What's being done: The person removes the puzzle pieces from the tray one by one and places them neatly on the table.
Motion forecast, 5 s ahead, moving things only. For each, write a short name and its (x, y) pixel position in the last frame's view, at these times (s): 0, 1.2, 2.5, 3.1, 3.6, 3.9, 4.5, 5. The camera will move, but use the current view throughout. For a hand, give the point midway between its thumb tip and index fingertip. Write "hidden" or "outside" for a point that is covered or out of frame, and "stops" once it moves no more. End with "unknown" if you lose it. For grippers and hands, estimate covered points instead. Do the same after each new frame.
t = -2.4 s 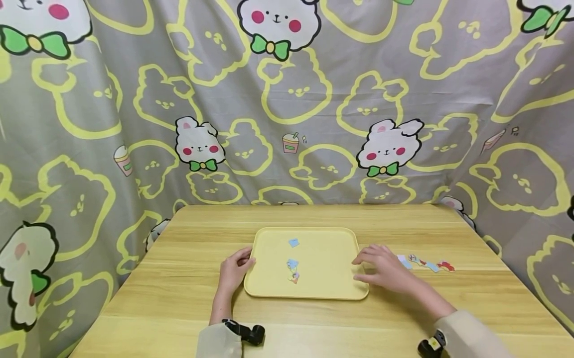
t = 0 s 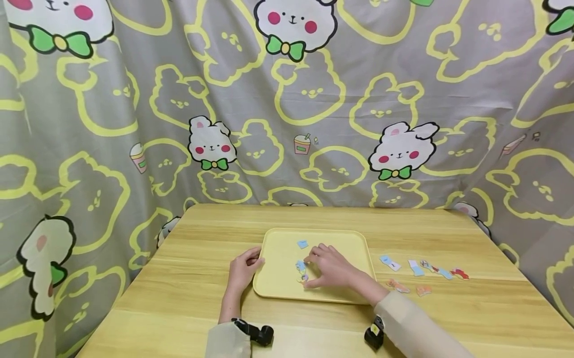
long blue and yellow puzzle piece: (302, 271) (301, 271) (302, 268) (303, 263) (305, 262) (309, 263) (318, 262) (328, 262)
right hand: (305, 277) (302, 277) (302, 273) (304, 267) (307, 268) (311, 268) (320, 268) (329, 269)

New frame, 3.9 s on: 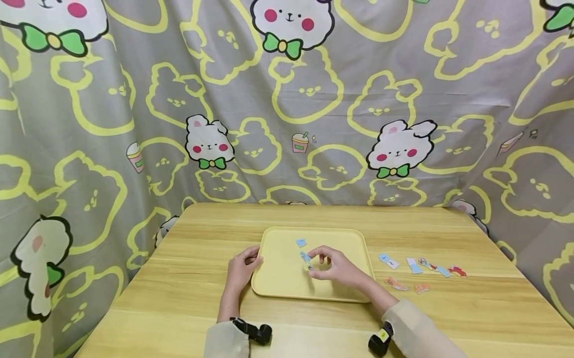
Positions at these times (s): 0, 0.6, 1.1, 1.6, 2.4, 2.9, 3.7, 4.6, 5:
long blue and yellow puzzle piece: (307, 262) (316, 261) (326, 261) (337, 261) (373, 267) (390, 267) (417, 275) (443, 284) (445, 287)
right hand: (309, 267) (318, 267) (327, 267) (339, 268) (375, 271) (391, 273) (421, 280) (447, 289) (447, 292)

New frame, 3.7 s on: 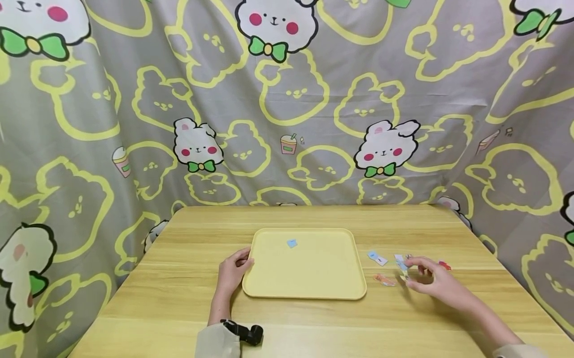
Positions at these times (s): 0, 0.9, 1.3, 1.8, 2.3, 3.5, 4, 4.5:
long blue and yellow puzzle piece: (404, 271) (428, 279) stops
right hand: (408, 275) (432, 283) (432, 285) (434, 289) (433, 291) (432, 286) (420, 279) (398, 274)

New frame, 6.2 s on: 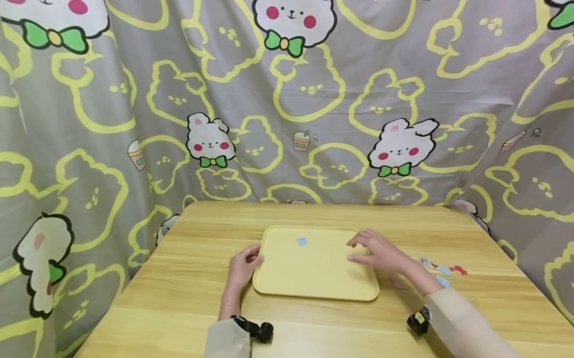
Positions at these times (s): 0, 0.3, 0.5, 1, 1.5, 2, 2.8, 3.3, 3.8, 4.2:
right hand: (349, 253) (341, 252) (337, 251) (326, 249) (316, 245) (309, 246) (303, 245) stops

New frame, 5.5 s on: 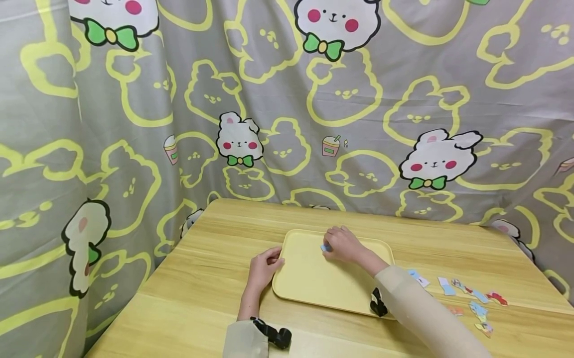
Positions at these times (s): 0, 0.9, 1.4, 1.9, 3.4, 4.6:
small blue square puzzle piece: (325, 248) (324, 246) (325, 241) (324, 244) (342, 248) (368, 258)
right hand: (326, 251) (324, 250) (324, 244) (323, 247) (341, 251) (367, 261)

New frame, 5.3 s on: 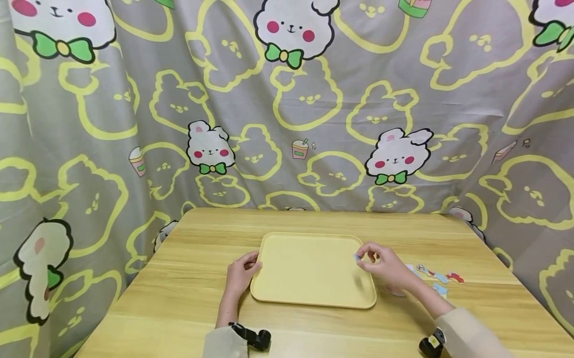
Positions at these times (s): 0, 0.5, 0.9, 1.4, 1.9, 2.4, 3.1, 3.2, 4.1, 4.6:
small blue square puzzle piece: (357, 259) (372, 263) (389, 268) (408, 272) (426, 277) (443, 281) (461, 288) (462, 289) (463, 297) (463, 298)
right hand: (358, 262) (374, 268) (389, 273) (410, 276) (429, 280) (445, 285) (464, 293) (465, 294) (464, 302) (464, 302)

